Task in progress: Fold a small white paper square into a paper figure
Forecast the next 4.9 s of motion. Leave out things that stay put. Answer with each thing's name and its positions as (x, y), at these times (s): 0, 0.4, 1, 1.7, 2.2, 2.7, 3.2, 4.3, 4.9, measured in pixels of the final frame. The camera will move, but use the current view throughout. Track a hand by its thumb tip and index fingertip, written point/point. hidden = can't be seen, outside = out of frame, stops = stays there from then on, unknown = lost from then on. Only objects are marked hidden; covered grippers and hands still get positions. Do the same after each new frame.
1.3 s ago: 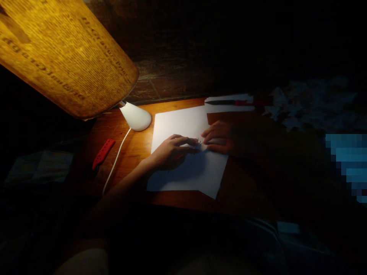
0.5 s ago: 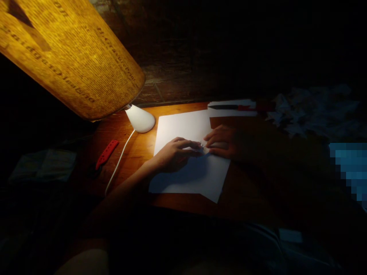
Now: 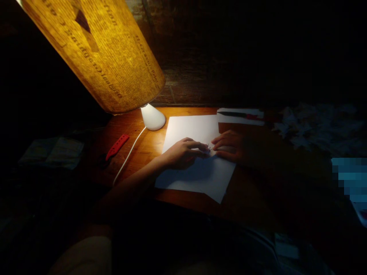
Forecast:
small white folded paper figure: (211, 150) (210, 150) (210, 148) (213, 147) (207, 156) (210, 148) (210, 147) (210, 144) (210, 142)
left hand: (193, 157)/(209, 159) (194, 155)/(208, 159) (206, 156)/(205, 154) (210, 151)/(206, 146) (215, 149)/(201, 152) (213, 148)/(204, 150) (211, 146)/(203, 148) (208, 143)/(206, 140) (208, 144)/(206, 135)
right hand: (215, 154)/(212, 152) (215, 155)/(212, 153) (215, 155)/(211, 152) (216, 138)/(216, 144) (208, 151)/(214, 157) (212, 143)/(214, 149) (212, 144)/(213, 148) (212, 142)/(216, 143) (213, 144)/(217, 143)

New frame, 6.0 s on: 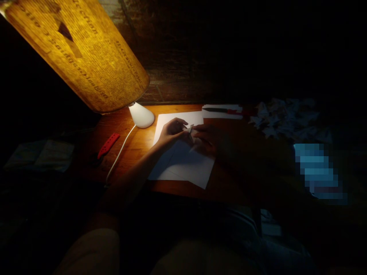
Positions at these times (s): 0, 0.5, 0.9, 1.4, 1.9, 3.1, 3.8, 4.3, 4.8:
small white folded paper figure: (190, 133) (194, 136) (193, 138) (196, 141) stops
left hand: (191, 134)/(185, 126) (193, 135)/(187, 130) (191, 139)/(191, 137) (191, 143)/(194, 144) (189, 143)/(196, 142) (189, 144)/(193, 145) (188, 143)/(195, 143) stops
right hand: (197, 141)/(190, 140) (197, 144)/(193, 145) (198, 142)/(195, 144) (200, 143)/(197, 145) stops

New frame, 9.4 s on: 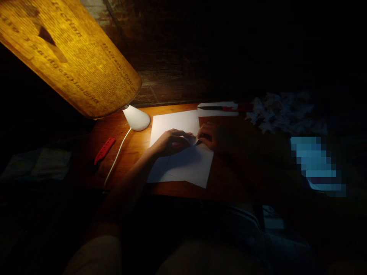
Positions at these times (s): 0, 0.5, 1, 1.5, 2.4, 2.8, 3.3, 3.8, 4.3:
left hand: (188, 147)/(189, 148) (188, 146)/(190, 148) (188, 147)/(191, 148) (188, 147)/(193, 148) (187, 150)/(196, 148) stops

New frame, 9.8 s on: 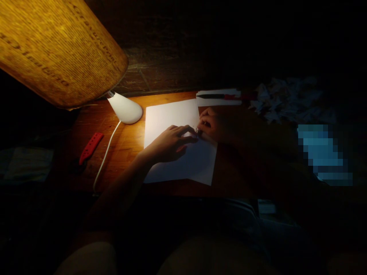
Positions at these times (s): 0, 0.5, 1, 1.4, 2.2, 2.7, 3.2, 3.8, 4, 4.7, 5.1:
right hand: (197, 127)/(200, 130) (197, 127)/(202, 128) (196, 128)/(201, 128) (197, 126)/(201, 127) (200, 129)/(199, 124) (200, 129)/(199, 124) (195, 135)/(197, 124) stops

